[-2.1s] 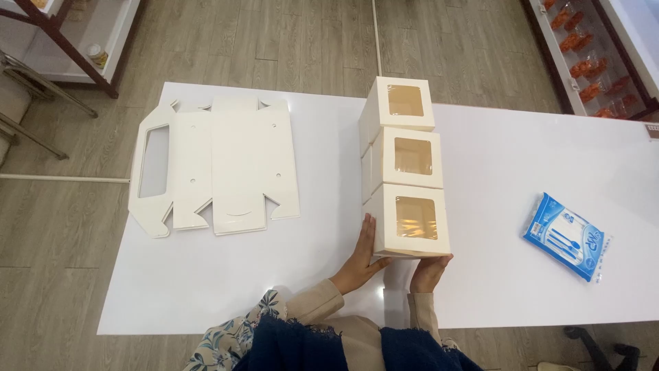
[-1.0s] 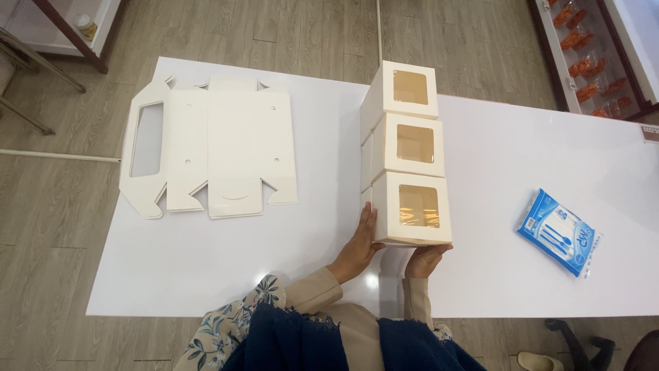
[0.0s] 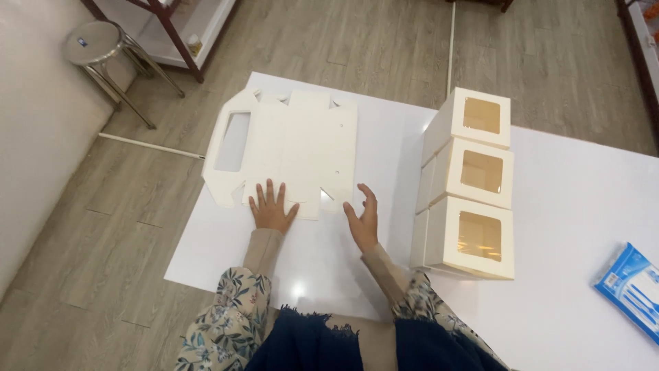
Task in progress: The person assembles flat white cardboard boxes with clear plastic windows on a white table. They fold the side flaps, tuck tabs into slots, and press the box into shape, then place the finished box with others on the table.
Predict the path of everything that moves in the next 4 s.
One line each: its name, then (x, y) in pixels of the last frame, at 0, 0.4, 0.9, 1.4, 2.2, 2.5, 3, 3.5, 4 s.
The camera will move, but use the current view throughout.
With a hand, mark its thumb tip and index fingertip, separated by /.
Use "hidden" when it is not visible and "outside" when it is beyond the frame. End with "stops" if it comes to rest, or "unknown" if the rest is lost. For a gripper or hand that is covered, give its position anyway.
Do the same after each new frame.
white cardboard window box blank: hidden hidden (268, 63) (310, 202) (324, 198) (320, 191) (321, 191) (323, 191) (322, 180)
white cardboard window box blank: (285, 153) (286, 183) (263, 62) hidden hidden hidden hidden hidden hidden
left hand: (298, 204)/(282, 183) (298, 238)/(284, 214) (256, 209)/(261, 193) (249, 247)/(255, 230) (262, 262)/(266, 251) (247, 247)/(252, 240) (257, 260)/(249, 251) (279, 257)/(267, 240) (289, 257)/(284, 239)
right hand: (347, 203)/(360, 185) (349, 189)/(356, 185) (348, 183)/(335, 164) (334, 247)/(318, 239) (401, 237)/(397, 232) (392, 235)/(404, 232) (387, 238)/(395, 233) (378, 244)/(387, 230) (371, 251)/(375, 233)

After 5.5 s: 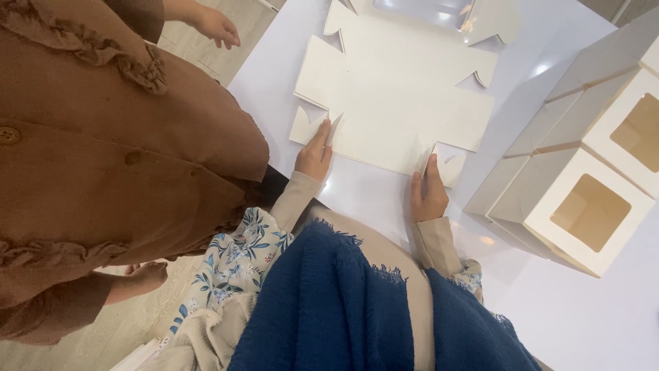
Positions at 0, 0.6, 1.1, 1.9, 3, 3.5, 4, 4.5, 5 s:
white cardboard window box blank: (402, 77) (402, 73) (403, 88) (394, 98) (382, 105) (382, 116) (383, 101) stops
left hand: (328, 144)/(328, 123) (335, 153)/(337, 132) (328, 142)/(332, 125) (331, 143)/(318, 121) (310, 134)/(310, 105) (333, 137)/(338, 103) (332, 113)/(341, 93) (326, 93)/(328, 97) (318, 88)/(321, 95)
right hand: (417, 174)/(434, 156) (413, 176)/(426, 159) (441, 176)/(447, 161) (421, 170)/(430, 163) (413, 167)/(445, 157) (389, 183)/(399, 159) (388, 140)/(404, 153) (408, 168)/(409, 165) (410, 171)/(406, 167)

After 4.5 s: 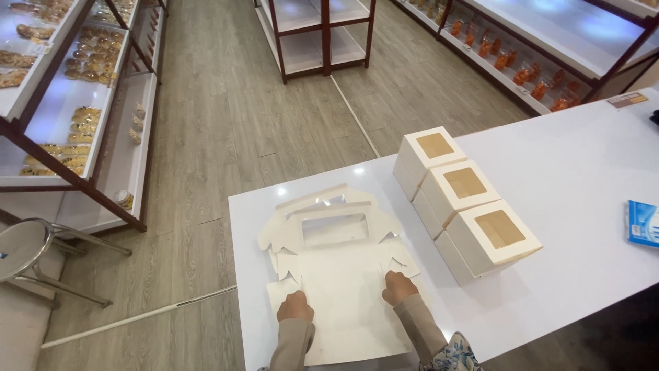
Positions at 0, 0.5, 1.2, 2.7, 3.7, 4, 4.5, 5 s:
white cardboard window box blank: (343, 278) (340, 278) (337, 279) (328, 269) (338, 269) (338, 266) (343, 267) (352, 270)
left hand: (299, 309)/(302, 310) (291, 313)/(297, 315) (334, 319)/(308, 303) (363, 291)/(355, 289) (364, 308)/(364, 312) (366, 307)/(368, 309) (374, 302)/(374, 303) (384, 296)/(385, 296)
right hand: (395, 292)/(393, 290) (398, 292)/(394, 293) (357, 310)/(375, 285) (397, 303)/(391, 294) (385, 301)/(385, 309) (383, 299)/(386, 304) (383, 297)/(385, 308) (406, 325)/(398, 311)

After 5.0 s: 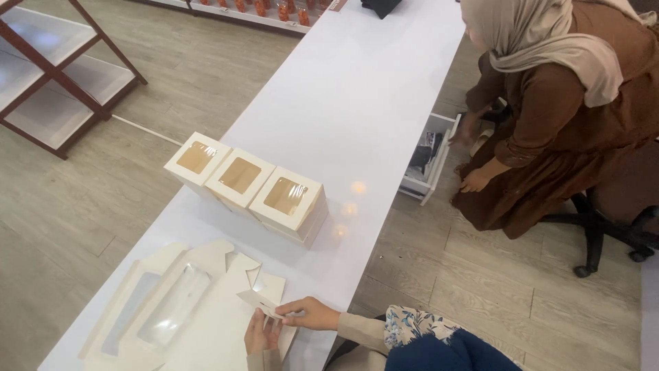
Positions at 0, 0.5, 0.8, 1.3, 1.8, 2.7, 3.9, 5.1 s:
white cardboard window box blank: (211, 319) (202, 331) (202, 329) (208, 316) (208, 318) (214, 314) (213, 342) (218, 342)
left hand: (259, 309)/(265, 304) (257, 313)/(263, 310) (256, 317)/(260, 316) (260, 319)/(264, 320) (256, 317)/(263, 316) (257, 320)/(265, 322) (286, 326)/(277, 348) unknown
right hand: (282, 321)/(276, 311) (275, 320)/(275, 314) (266, 317)/(271, 316) (262, 316)/(267, 316) (256, 318)/(267, 320) (257, 311)/(272, 320) (279, 323)/(281, 336) (280, 302)/(288, 312)

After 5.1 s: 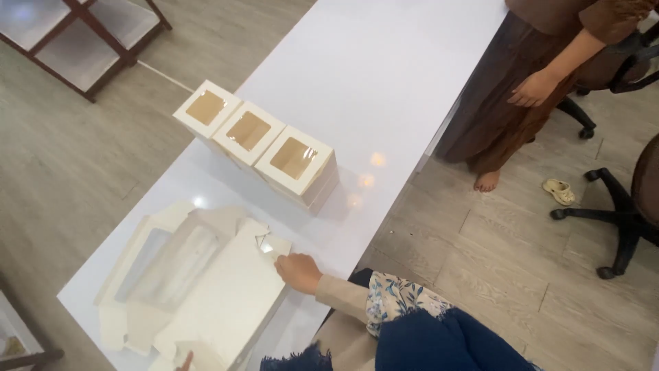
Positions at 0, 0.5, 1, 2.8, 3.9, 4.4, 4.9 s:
white cardboard window box blank: (214, 294) (207, 280) (191, 284) (242, 270) (227, 264) (214, 267) (216, 267)
right hand: (278, 265)/(285, 274) (278, 255)/(280, 263) (275, 265)/(292, 268) (261, 267)/(267, 259) (252, 287)/(259, 267) (257, 283)/(264, 265) (256, 285)/(270, 274)

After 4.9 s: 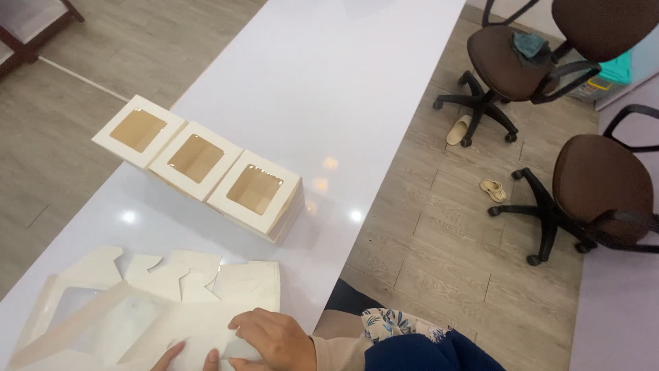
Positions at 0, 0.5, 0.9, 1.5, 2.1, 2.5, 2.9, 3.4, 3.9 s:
white cardboard window box blank: (170, 335) (172, 344) (197, 340) (208, 334) (214, 324) (211, 329) (221, 319) outside outside
left hand: (212, 348)/(186, 345) (224, 350)/(199, 342) (247, 328)/(210, 311) (255, 338)/(208, 316) (255, 332)/(212, 313) (249, 339)/(206, 317) (261, 339)/(220, 312) outside outside
right hand: (228, 357)/(243, 337) (247, 352)/(254, 328) (259, 335)/(267, 315) (273, 336)/(273, 313) (278, 328)/(276, 313) (279, 322)/(278, 305) (291, 325)/(287, 309) outside outside

